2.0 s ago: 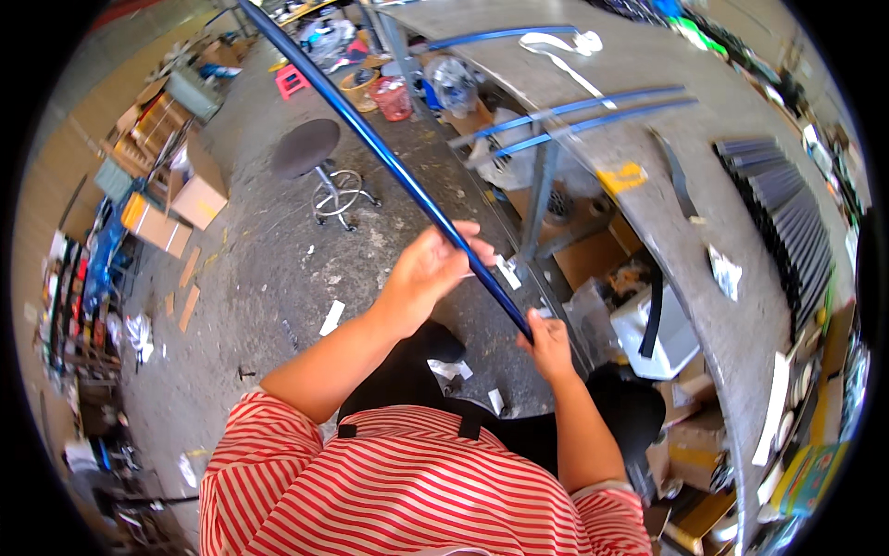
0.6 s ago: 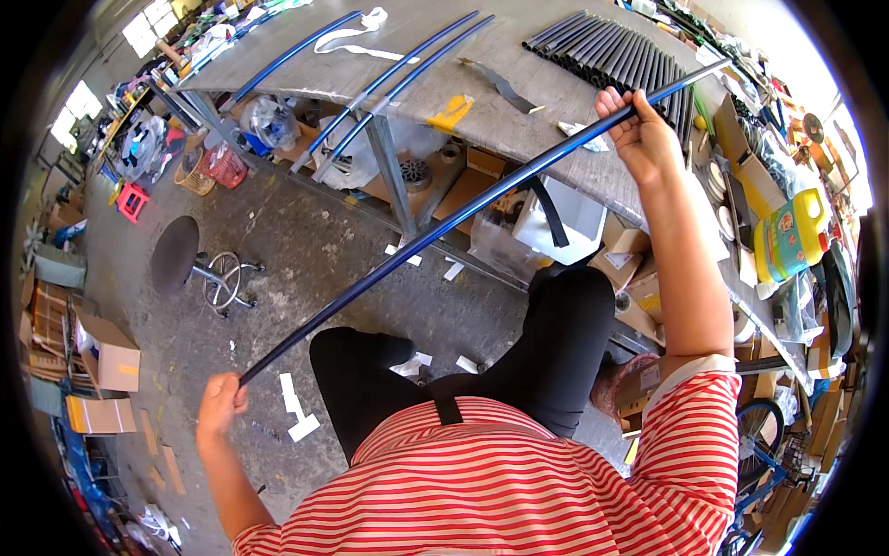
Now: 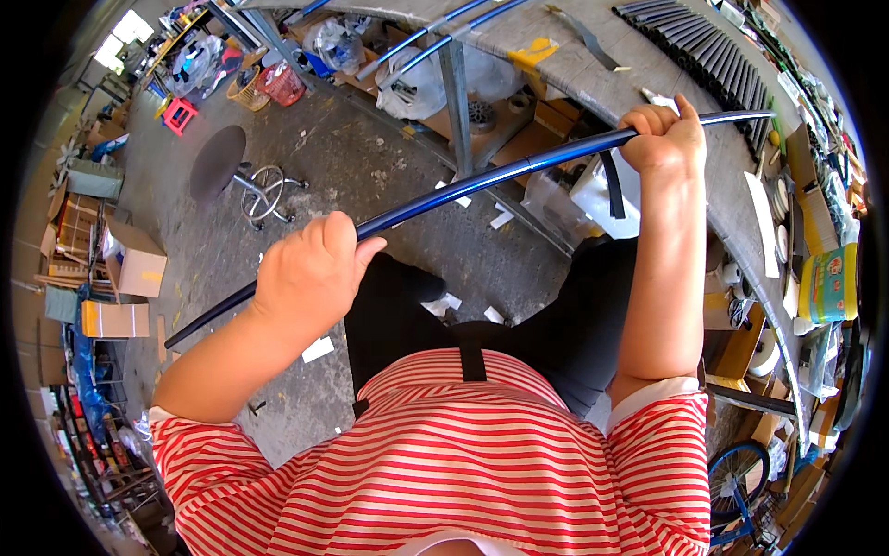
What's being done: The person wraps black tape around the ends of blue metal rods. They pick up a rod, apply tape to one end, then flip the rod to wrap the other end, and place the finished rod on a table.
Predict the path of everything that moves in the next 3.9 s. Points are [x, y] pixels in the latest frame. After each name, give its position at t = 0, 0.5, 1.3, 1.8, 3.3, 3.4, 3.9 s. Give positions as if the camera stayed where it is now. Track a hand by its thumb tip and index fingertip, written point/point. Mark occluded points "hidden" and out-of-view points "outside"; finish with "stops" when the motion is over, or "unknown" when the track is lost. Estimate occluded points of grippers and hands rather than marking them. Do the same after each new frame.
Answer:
blue metal rod: [465, 186] [496, 238] [498, 189] [315, 176] [307, 173] [304, 180] [312, 174]
left hand: [369, 249]/[341, 240] [375, 317]/[337, 335] [325, 282]/[304, 273] [148, 114]/[136, 98] [381, 199]/[283, 123] unknown
right hand: [675, 97]/[675, 127] [696, 116]/[689, 153] [787, 144]/[741, 144] [562, 208]/[555, 235] [491, 254]/[482, 252] [490, 255]/[480, 254] [495, 264]/[483, 262]

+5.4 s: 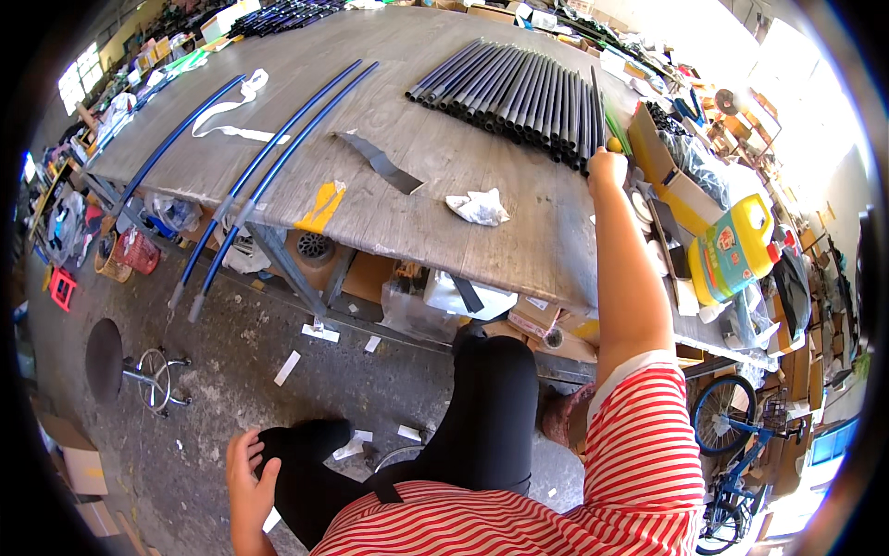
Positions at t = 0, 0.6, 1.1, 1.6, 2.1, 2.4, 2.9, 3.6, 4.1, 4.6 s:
blue metal rod: [274, 170] [274, 170] [307, 200] [325, 206] [211, 345] [315, 508] [336, 460] [342, 465] [334, 457] [339, 456]
dark strip with yellow backing: [379, 161] [379, 161] [379, 161] [379, 161] [379, 161] [379, 161] [334, 203] [308, 338] [306, 364] [314, 365]
left hand: [277, 462]/[254, 434] [188, 358]/[201, 350] [232, 341]/[244, 324] [354, 405]/[356, 391] [324, 404]/[314, 384] [354, 463]/[343, 476] [305, 422]/[317, 437] [308, 424]/[329, 418] [305, 404]/[326, 387] [314, 405]/[324, 381]
right hand: [594, 148]/[593, 155] [535, 97]/[534, 79] [289, 293]/[286, 276] [331, 360]/[326, 319] [337, 401]/[333, 395] [353, 448]/[350, 438] [342, 257]/[344, 260] [361, 342]/[353, 336] [368, 368]/[361, 360] [351, 369]/[341, 365]

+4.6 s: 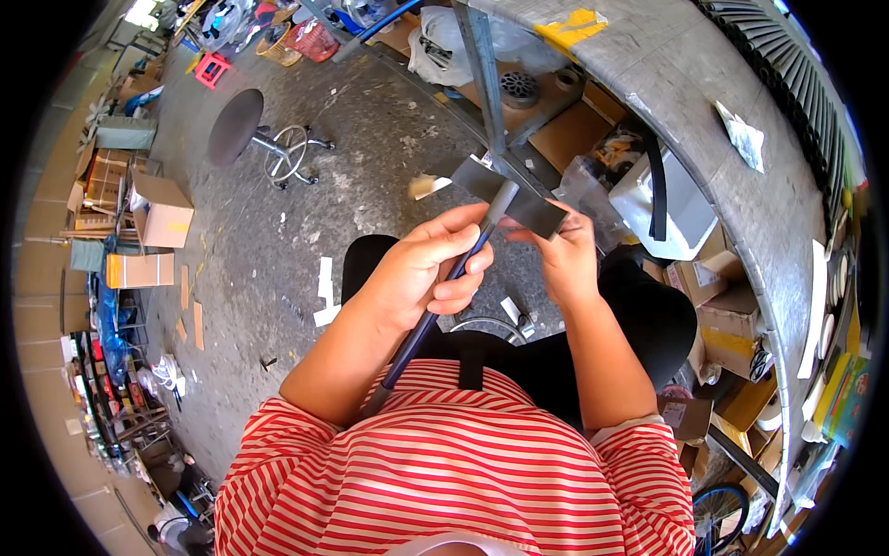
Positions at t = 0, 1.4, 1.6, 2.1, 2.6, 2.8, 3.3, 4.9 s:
blue metal rod: [443, 295] [516, 270] [505, 295] [509, 293] [516, 275] [516, 291] [523, 277] [517, 286]
dark strip with yellow backing: [493, 185] [594, 192] [637, 193] [656, 193] [609, 202] [659, 198] [624, 181] [669, 194]
left hand: [469, 227]/[497, 207] [538, 316]/[515, 303] [537, 300]/[521, 305] [542, 317]/[522, 305] [535, 314]/[521, 296] [540, 312]/[525, 302] [520, 288]/[511, 294] [530, 305]/[514, 304]
right hand: [533, 213]/[522, 203] [551, 178]/[519, 218] [566, 186]/[536, 230] [571, 184]/[542, 230] [557, 181]/[525, 217] [574, 188]/[543, 241] [553, 190]/[525, 241] [569, 182]/[538, 229]

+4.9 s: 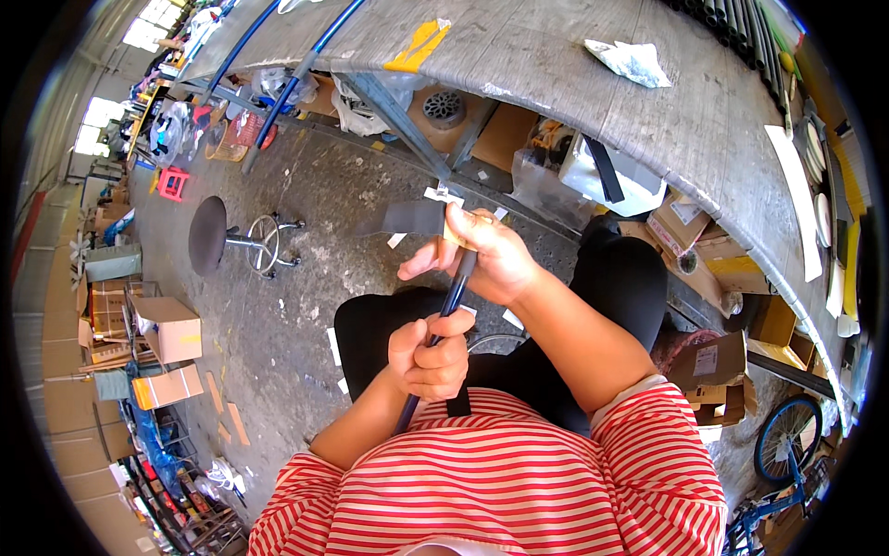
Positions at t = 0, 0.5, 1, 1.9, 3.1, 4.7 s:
blue metal rod: [446, 314] [442, 322] [452, 293] [451, 300] [451, 285] [447, 300]
dark strip with yellow backing: [417, 217] [413, 210] [434, 224] [424, 220] [409, 236] [423, 210]
left hand: [466, 327]/[457, 329] [477, 332]/[459, 310] [483, 335]/[469, 320] [487, 332]/[465, 308] [469, 315]/[461, 316] [484, 332]/[463, 315]
right hand: [461, 200]/[446, 256] [457, 197]/[446, 255] [458, 192]/[446, 241] [461, 184]/[449, 232] [447, 197]/[429, 242] [457, 186]/[444, 232]

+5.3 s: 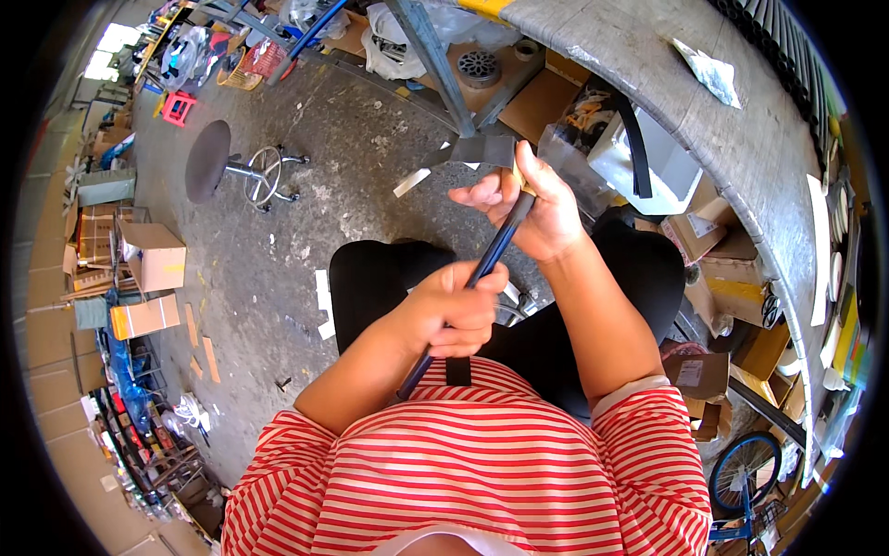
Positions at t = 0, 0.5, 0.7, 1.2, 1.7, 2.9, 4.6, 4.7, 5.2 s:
blue metal rod: [472, 284] [467, 283] [475, 258] [419, 278] [424, 268] [458, 306] [196, 259] [220, 258] [288, 269]
dark strip with yellow backing: [479, 150] [480, 139] [466, 170] outside outside stops
left hand: [490, 284]/[497, 289] [480, 266]/[487, 288] [502, 306]/[479, 287] [455, 272]/[443, 278] [459, 261]/[449, 267] [490, 313]/[471, 325] [273, 243]/[307, 230] [124, 284]/[143, 254] [154, 313]/[167, 321]
right hand: [523, 143]/[501, 195] [524, 135]/[502, 186] [500, 145]/[483, 188] outside outside/[702, 14] [496, 207]/[513, 203] [474, 207]/[472, 240] [497, 198]/[503, 226] [697, 146]/[671, 165]

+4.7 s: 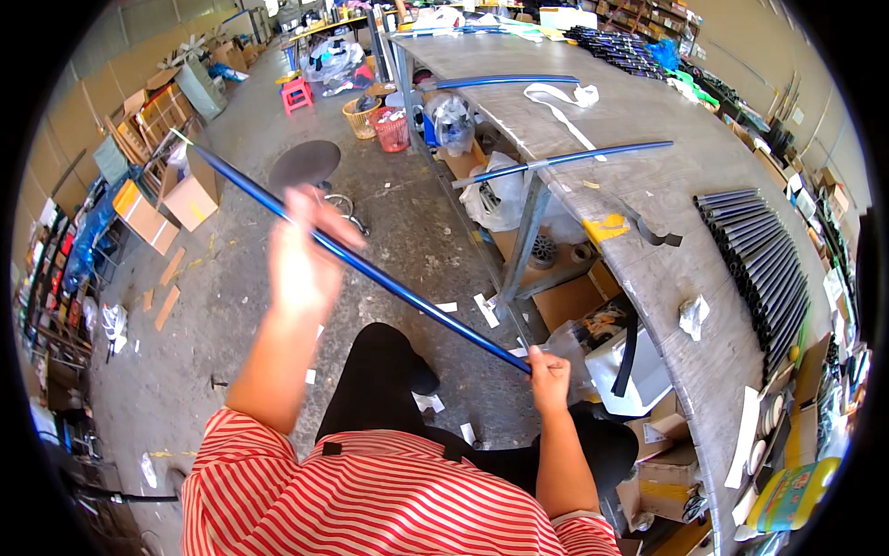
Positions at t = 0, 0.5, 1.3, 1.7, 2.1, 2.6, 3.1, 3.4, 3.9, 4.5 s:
blue metal rod: [354, 261] [412, 309] [606, 295] [547, 320] [468, 302] [464, 408] [439, 336] [444, 328] [488, 407] [395, 249]
left hand: [292, 203]/[322, 204] [222, 234]/[237, 253] [405, 356]/[414, 371] [293, 322]/[283, 317] [375, 296]/[395, 267] [379, 412]/[328, 421] [348, 332]/[339, 313] [312, 302]/[301, 278] [277, 372]/[266, 352] [212, 155]/[239, 127]
right hand: [532, 349]/[524, 369] [670, 354]/[650, 363] [419, 353]/[419, 344] [711, 293]/[699, 288] [650, 297]/[639, 309] [652, 334]/[632, 378] [640, 335]/[616, 333] [720, 350]/[719, 340] [761, 381]/[727, 406] [584, 319]/[567, 334]

